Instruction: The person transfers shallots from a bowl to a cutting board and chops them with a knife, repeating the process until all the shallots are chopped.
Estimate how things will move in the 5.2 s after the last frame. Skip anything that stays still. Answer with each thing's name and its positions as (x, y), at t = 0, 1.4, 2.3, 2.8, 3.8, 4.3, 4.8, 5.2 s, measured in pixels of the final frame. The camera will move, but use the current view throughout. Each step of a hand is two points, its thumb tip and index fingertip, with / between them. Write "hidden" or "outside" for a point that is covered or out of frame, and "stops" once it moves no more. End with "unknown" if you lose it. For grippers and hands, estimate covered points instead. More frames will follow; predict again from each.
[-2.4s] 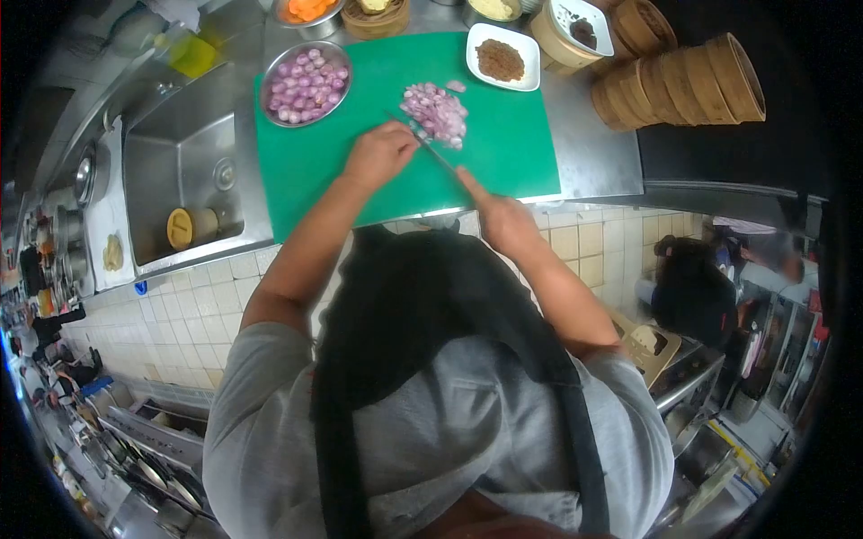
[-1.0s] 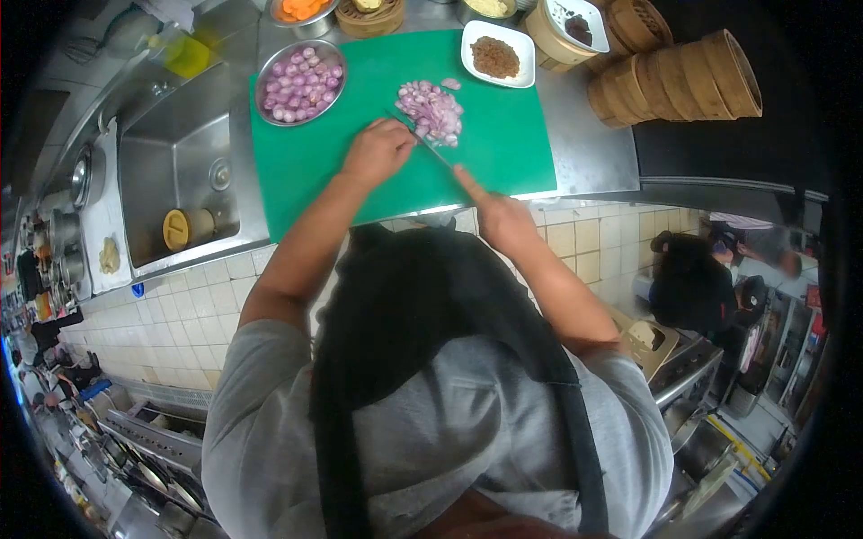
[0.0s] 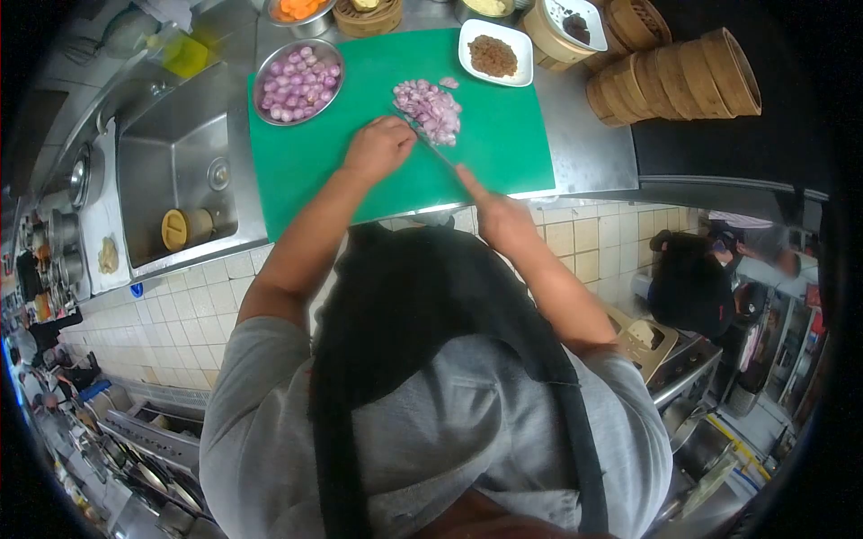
peeled purple shallot: hidden hidden hidden (391, 139) (394, 134) (393, 137) (409, 127) (408, 129)
left hand: (409, 141)/(410, 138) (340, 107)/(340, 98) (295, 114)/(281, 105) (395, 141)/(393, 132) (393, 140)/(391, 137) (391, 140)/(391, 138) (404, 138)/(407, 131) (410, 135)/(409, 130)
right hand: (491, 207)/(465, 168) (486, 209)/(464, 173) (486, 189)/(473, 153) (484, 192)/(471, 155) (483, 212)/(454, 169) (480, 213)/(452, 168) (481, 200)/(461, 159) (487, 190)/(472, 150)

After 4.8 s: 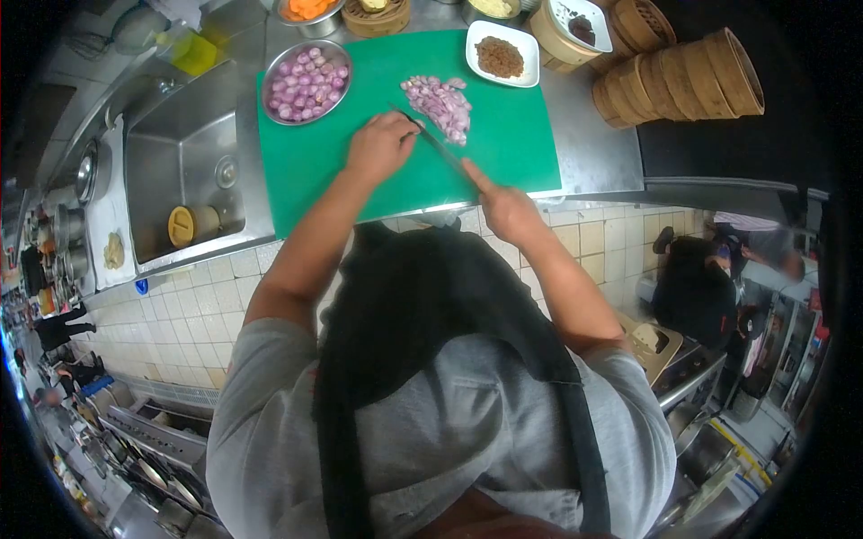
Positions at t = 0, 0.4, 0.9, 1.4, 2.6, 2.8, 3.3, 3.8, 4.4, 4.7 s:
kitchen knife: (441, 147) (450, 136) (441, 149) (437, 145) (440, 144) (439, 144) (438, 146) (455, 138) (457, 140) (449, 151)
peeled purple shallot: hidden hidden hidden hidden hidden hidden hidden (316, 96) (399, 141) (403, 154)
left hand: (412, 137)/(414, 130) (417, 134)/(416, 129) (410, 137)/(410, 135) (411, 134)/(411, 133) (412, 134)/(414, 132) (411, 134)/(413, 132) (404, 138)/(405, 134) (320, 103)/(311, 93) (401, 146)/(397, 135) (407, 156)/(402, 150)
right hand: (487, 200)/(468, 159) (493, 190)/(479, 150) (502, 206)/(472, 167) (497, 204)/(468, 164) (495, 208)/(469, 162) (492, 205)/(466, 161) (489, 199)/(472, 162) (501, 188)/(487, 151) (501, 190)/(486, 152) (490, 197)/(478, 161)

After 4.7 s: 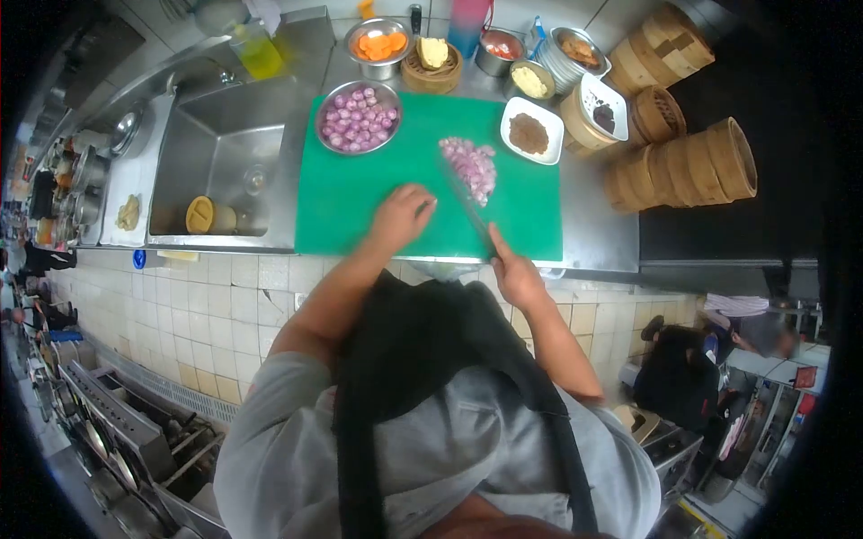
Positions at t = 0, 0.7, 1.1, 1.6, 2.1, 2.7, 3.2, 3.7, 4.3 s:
right hand: (498, 257)/(493, 223) (517, 257)/(493, 225) (514, 252)/(486, 219) (508, 253)/(482, 220) (512, 255)/(484, 221) (509, 252)/(484, 221) (506, 249)/(486, 216) (511, 256)/(484, 221) (510, 246)/(491, 212)

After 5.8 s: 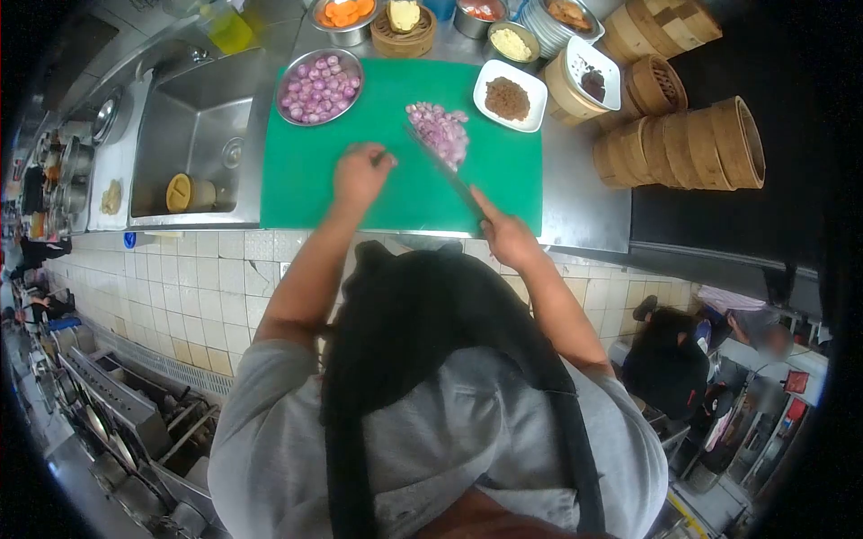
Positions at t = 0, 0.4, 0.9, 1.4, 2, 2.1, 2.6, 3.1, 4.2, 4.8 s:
kitchen knife: (446, 172) (436, 174) (423, 178) (420, 177) (416, 178) (420, 174) (425, 177) (420, 175) (431, 159) (447, 168)
left hand: (391, 158)/(381, 149) (393, 166)/(389, 163) (390, 165)/(387, 163) (390, 165)/(389, 164) (390, 163)/(388, 163) (391, 164)/(390, 163) (395, 164)/(394, 161) (393, 162)/(393, 162) (391, 164)/(393, 160) (324, 104)/(328, 91)
right hand: (485, 223)/(475, 187) (480, 225)/(464, 190) (483, 226)/(451, 189) (478, 226)/(447, 189) (471, 225)/(444, 191) (474, 224)/(449, 187) (477, 224)/(454, 191) (475, 228)/(449, 188) (481, 213)/(461, 176) (488, 217)/(475, 181)

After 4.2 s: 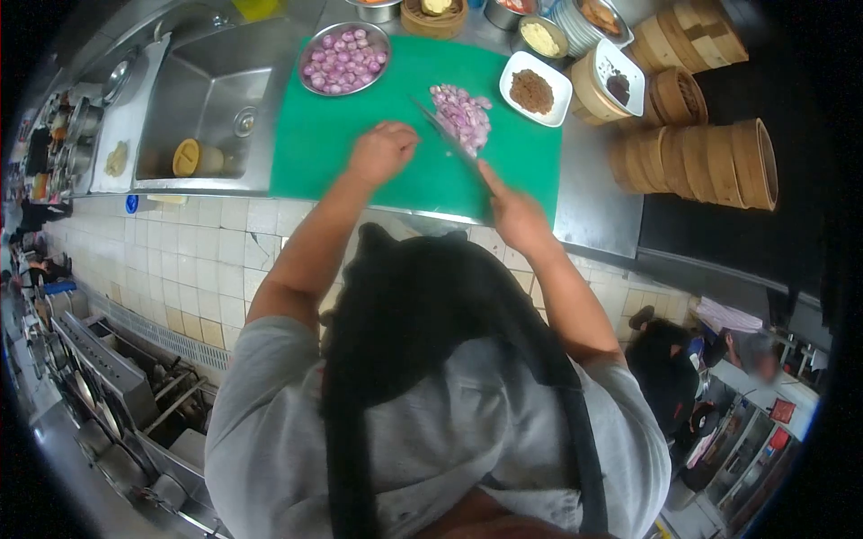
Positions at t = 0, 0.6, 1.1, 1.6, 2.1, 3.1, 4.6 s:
kitchen knife: (453, 141) (468, 152) (465, 150) (458, 152) stops
peeled purple shallot: hidden hidden (364, 66) (424, 145) stops
left hand: (411, 143)/(414, 138) (348, 75)/(353, 64) (363, 71)/(362, 60) (425, 149)/(424, 142) (423, 145)/(425, 139) (431, 142)/(428, 138) (431, 141)/(429, 138)
right hand: (498, 201)/(481, 161) (504, 206)/(494, 168) (502, 208)/(493, 170) (495, 211)/(483, 175) (511, 222)/(485, 180) (501, 214)/(479, 174) (500, 218)/(479, 173)

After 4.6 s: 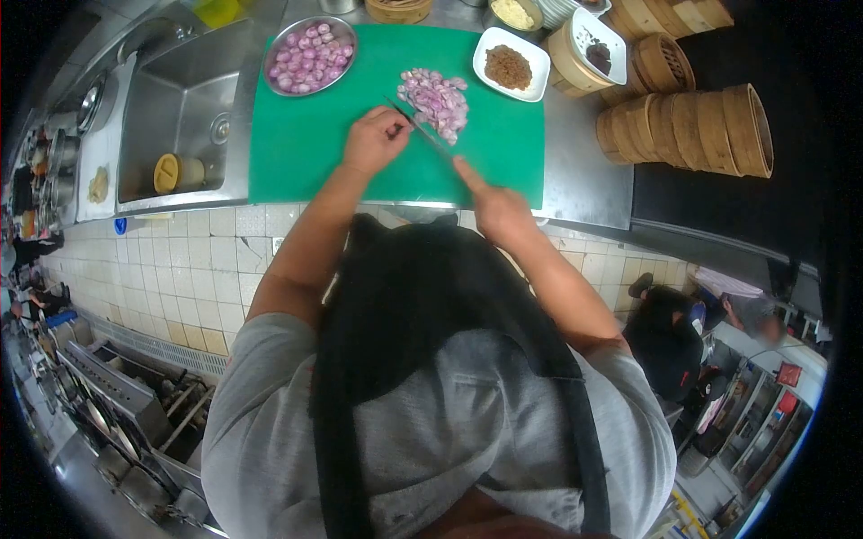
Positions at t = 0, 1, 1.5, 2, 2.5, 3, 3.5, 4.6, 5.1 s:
kitchen knife: (430, 139) (431, 139) (432, 140) (430, 144) (436, 139) (432, 139) (430, 138) (433, 140) (421, 156)
left hand: (406, 128)/(404, 126) (405, 128)/(402, 125) (404, 128)/(402, 125) (404, 128)/(403, 125) (408, 131)/(407, 129) (405, 131)/(407, 128) (405, 130)/(405, 128) (407, 130)/(407, 127) (357, 103)/(356, 96)

